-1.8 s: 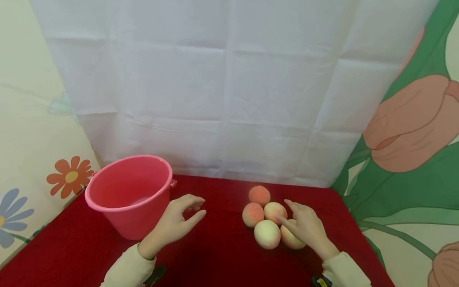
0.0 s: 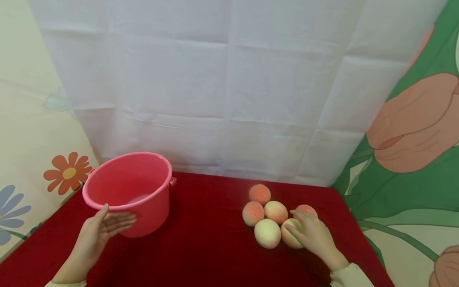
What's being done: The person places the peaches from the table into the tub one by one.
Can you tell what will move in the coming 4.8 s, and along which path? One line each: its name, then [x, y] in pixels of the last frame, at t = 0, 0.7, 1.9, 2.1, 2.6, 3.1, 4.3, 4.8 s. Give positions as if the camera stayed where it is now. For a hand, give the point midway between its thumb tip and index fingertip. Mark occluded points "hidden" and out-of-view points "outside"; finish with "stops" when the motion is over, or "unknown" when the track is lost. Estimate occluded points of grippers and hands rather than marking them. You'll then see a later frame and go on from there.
pink plastic bucket: [131, 194] [131, 194] [130, 194] [130, 194] [130, 194] [131, 192] [140, 195] [137, 196]
right hand: [291, 221] [291, 221] [301, 211] stops

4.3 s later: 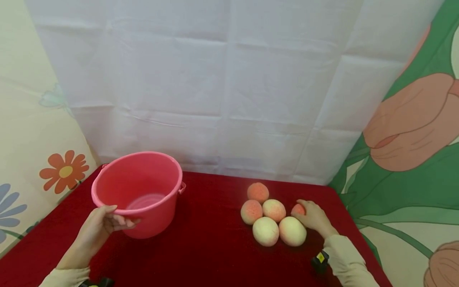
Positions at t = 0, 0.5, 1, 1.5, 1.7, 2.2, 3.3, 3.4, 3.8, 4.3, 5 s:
pink-orange peach: [301, 212] [300, 212] [305, 210] [307, 208] [306, 207] [305, 202] [307, 194] [306, 194] [303, 193] [300, 188] [295, 182]
right hand: [299, 209] [300, 208] [304, 205] [306, 202] [306, 200] [305, 195] [306, 187] [306, 186] [302, 184] [300, 181] [295, 175]

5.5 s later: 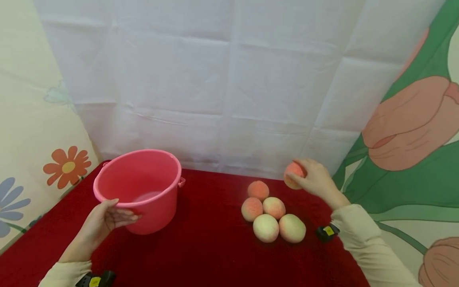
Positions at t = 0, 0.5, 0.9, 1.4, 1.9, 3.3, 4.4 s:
pink-orange peach: [294, 175] [288, 175] [283, 170] [274, 169] [265, 165] [236, 163] hidden
right hand: [294, 168] [286, 167] [281, 162] [271, 160] [262, 157] [231, 157] unknown

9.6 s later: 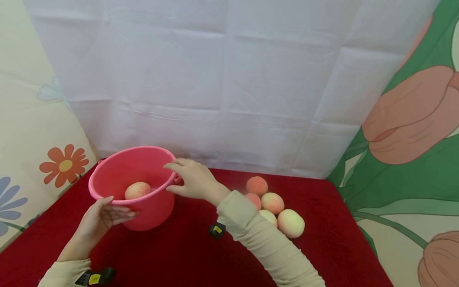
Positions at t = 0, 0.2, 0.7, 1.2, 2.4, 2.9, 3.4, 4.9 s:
right hand: [165, 179] [168, 183] [176, 191] [186, 196] [215, 203] [225, 206] [235, 211] [269, 216]

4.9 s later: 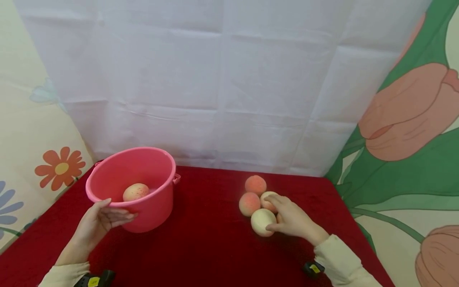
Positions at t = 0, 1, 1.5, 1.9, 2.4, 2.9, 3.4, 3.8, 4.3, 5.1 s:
pale yellow peach: [285, 222] [287, 219] [287, 219] [286, 219] [289, 218] [290, 216] [292, 208] [292, 205] [290, 200] [288, 192]
right hand: [268, 215] [284, 220] [283, 222] [283, 221] [287, 221] [289, 218] [291, 209] [291, 206] [289, 202] [288, 193]

